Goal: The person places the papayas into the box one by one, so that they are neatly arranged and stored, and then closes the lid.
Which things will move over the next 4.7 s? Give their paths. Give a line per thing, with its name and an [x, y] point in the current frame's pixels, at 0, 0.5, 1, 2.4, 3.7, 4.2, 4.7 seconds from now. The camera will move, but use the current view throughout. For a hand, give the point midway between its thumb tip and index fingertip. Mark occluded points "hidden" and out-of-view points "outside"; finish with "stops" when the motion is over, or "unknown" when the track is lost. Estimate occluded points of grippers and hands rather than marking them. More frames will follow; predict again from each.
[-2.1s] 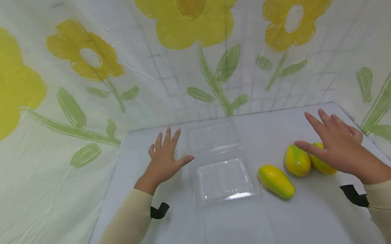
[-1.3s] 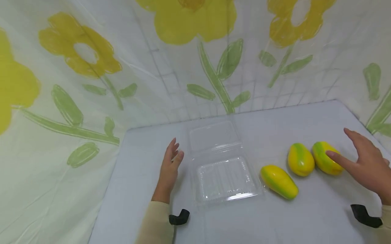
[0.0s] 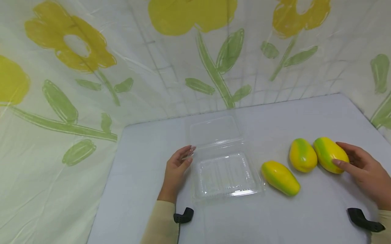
yellow-green papaya: [331, 155] [333, 153] [340, 150] [341, 139] [286, 141] [259, 152] [239, 167]
right hand: [333, 150] [336, 149] [342, 146] [345, 138] [291, 146] [262, 156] [241, 169]

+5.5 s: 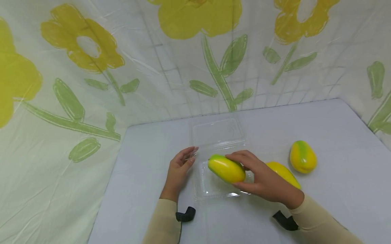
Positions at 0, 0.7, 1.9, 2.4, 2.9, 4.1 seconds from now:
yellow-green papaya: [227, 169] [215, 167] [212, 164] stops
right hand: [227, 171] [214, 169] [213, 163] [214, 163] [218, 160] [247, 153]

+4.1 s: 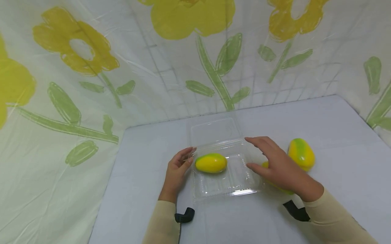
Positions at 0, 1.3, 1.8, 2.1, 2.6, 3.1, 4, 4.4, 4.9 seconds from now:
yellow-green papaya: [302, 154] [302, 154] [301, 156] [305, 156] [313, 155] [312, 157] [306, 154] stops
right hand: [244, 152] [284, 144] [288, 148] [293, 147] [305, 152] stops

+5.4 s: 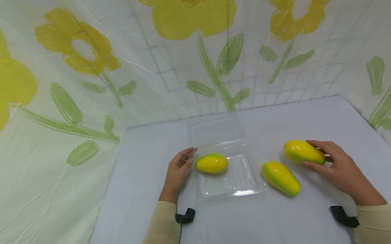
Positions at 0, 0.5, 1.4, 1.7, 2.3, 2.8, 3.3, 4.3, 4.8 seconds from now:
yellow-green papaya: [304, 152] [300, 152] [278, 155] [270, 157] [253, 165] [240, 173] [228, 175] [216, 181] [214, 184]
right hand: [302, 152] [299, 151] [277, 157] [269, 161] [253, 167] [239, 174] [226, 177] [213, 183] [213, 184]

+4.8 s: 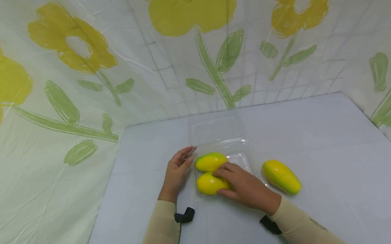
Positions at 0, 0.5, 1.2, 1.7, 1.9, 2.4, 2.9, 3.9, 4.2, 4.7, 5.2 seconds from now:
right hand: [212, 184] [213, 183] [217, 177] [226, 168] [232, 165] [243, 161] [255, 158] [268, 164] [267, 168] [266, 168] [268, 165]

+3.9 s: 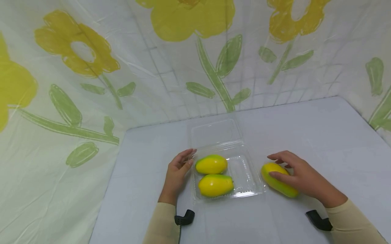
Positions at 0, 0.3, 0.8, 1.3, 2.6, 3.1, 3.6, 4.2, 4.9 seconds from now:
yellow-green papaya: [279, 180] [279, 181] [279, 181] [279, 178] [282, 168] [279, 166] [270, 161] [251, 168] [242, 171]
right hand: [267, 166] [266, 170] [265, 170] [268, 167] [278, 155] [277, 153] [267, 149] [247, 156] [236, 162]

